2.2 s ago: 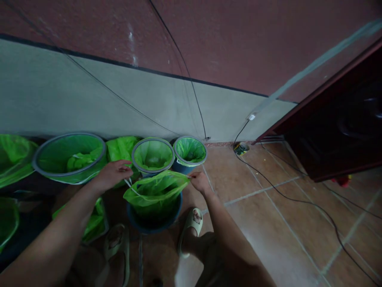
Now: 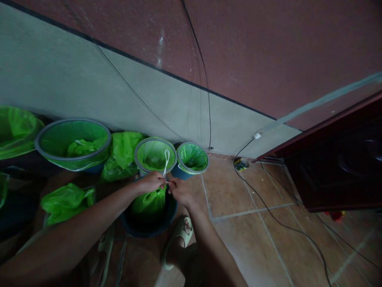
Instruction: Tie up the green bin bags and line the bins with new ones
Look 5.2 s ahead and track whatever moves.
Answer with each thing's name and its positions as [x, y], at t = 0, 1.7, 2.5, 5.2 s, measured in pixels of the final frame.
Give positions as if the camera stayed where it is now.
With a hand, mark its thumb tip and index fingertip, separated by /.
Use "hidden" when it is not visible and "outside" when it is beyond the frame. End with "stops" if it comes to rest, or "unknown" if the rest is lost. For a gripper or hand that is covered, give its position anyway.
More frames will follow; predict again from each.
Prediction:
left hand: [168, 181]/[164, 188] [155, 179]/[152, 184] [170, 182]/[166, 187] [163, 188]/[164, 187]
right hand: [167, 182]/[167, 187] [177, 186]/[176, 190] [168, 180]/[167, 179] [162, 187]/[166, 168]

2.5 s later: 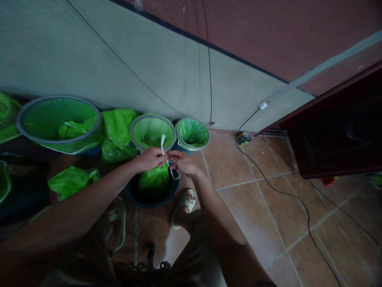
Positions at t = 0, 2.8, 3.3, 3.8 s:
green bin bag with white drawstring: [154, 179] [151, 181] [145, 183] [143, 189]
left hand: [169, 158]/[165, 163] [162, 165]/[163, 164] [162, 154]/[162, 156] [154, 165]/[151, 167]
right hand: [166, 157]/[165, 156] [160, 163]/[163, 144] unknown

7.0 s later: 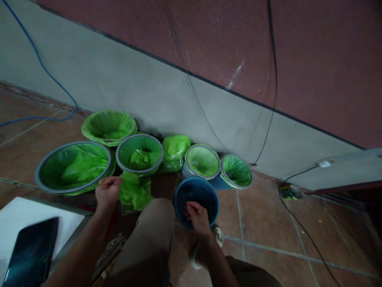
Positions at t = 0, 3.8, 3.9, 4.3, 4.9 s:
empty green bin bag: [134, 191] [225, 194] [229, 189] [229, 185] [229, 192]
left hand: [121, 179]/[121, 179] [172, 188]/[173, 177] [202, 201]/[206, 179] [218, 186]/[214, 183] [213, 173]/[214, 172]
right hand: [187, 205]/[185, 205] [244, 188]/[244, 187] [249, 183]/[248, 183] [261, 197]/[265, 184] [261, 200]/[254, 186]

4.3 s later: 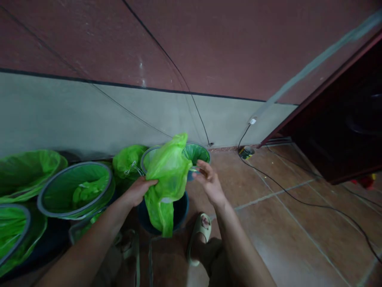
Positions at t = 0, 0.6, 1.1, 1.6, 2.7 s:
empty green bin bag: [167, 177] [172, 183] [173, 170] [176, 178] [181, 175]
left hand: [161, 183]/[160, 182] [158, 172]/[159, 171] [126, 153]/[123, 153] [176, 176]/[177, 170] [154, 159]/[156, 155]
right hand: [192, 174]/[195, 160] [202, 175]/[194, 166] [219, 166]/[214, 163] [203, 166]/[198, 163] [216, 175]/[215, 165]

